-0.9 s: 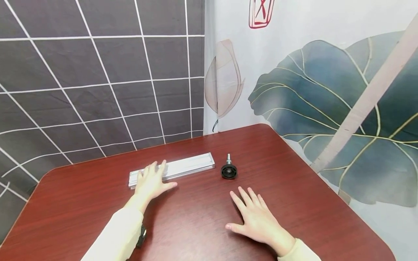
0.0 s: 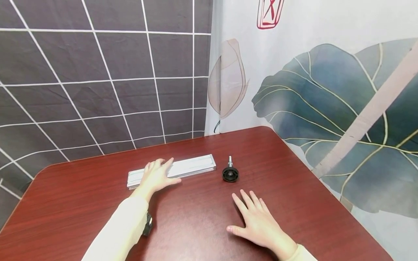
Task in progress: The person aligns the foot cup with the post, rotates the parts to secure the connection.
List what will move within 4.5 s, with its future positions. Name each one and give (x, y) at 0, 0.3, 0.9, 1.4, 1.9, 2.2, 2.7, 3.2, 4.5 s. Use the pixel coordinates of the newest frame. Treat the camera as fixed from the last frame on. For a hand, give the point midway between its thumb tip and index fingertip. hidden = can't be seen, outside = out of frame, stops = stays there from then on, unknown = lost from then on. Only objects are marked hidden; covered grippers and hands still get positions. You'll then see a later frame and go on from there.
silver aluminum post: (174, 170) (174, 170) (174, 170) (174, 171) (171, 175) (168, 177) (167, 180) (167, 185) (163, 191)
left hand: (179, 170) (181, 169) (180, 171) (180, 172) (175, 175) (172, 177) (170, 182) (167, 188) (160, 196)

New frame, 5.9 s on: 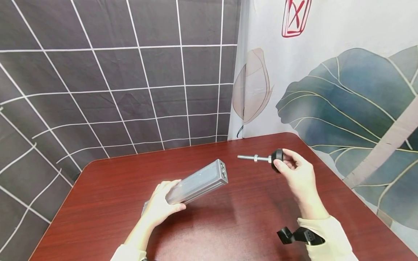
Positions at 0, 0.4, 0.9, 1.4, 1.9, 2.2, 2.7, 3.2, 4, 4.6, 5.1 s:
silver aluminum post: (189, 187) (189, 188) (190, 189) (191, 192) (191, 193) (191, 194) (187, 196) (185, 198) stops
black foot cup with threaded stem: (269, 159) (262, 166) (255, 167) (255, 168) (256, 168) (257, 170) (254, 174) (254, 177) stops
left hand: (185, 194) (185, 194) (186, 196) (188, 198) (190, 198) (193, 198) (199, 197) (197, 199) stops
right hand: (282, 157) (275, 161) (267, 161) (262, 158) (264, 158) (264, 159) (260, 163) (261, 168) (263, 174) (264, 178) (264, 174)

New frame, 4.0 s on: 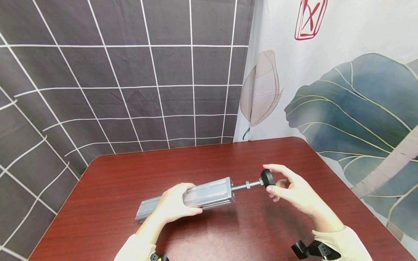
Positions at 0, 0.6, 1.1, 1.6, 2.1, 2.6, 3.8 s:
right hand: (270, 179) (271, 183) (271, 179) (278, 184) (274, 187) (273, 182) (273, 189)

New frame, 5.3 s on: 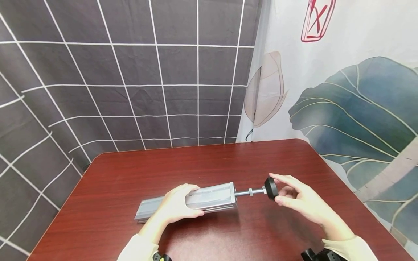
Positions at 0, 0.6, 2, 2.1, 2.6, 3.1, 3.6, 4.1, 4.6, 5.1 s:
right hand: (277, 188) (280, 188) (273, 182) (274, 183) (278, 193) (275, 191) (277, 191) (276, 195) (274, 188) (278, 198)

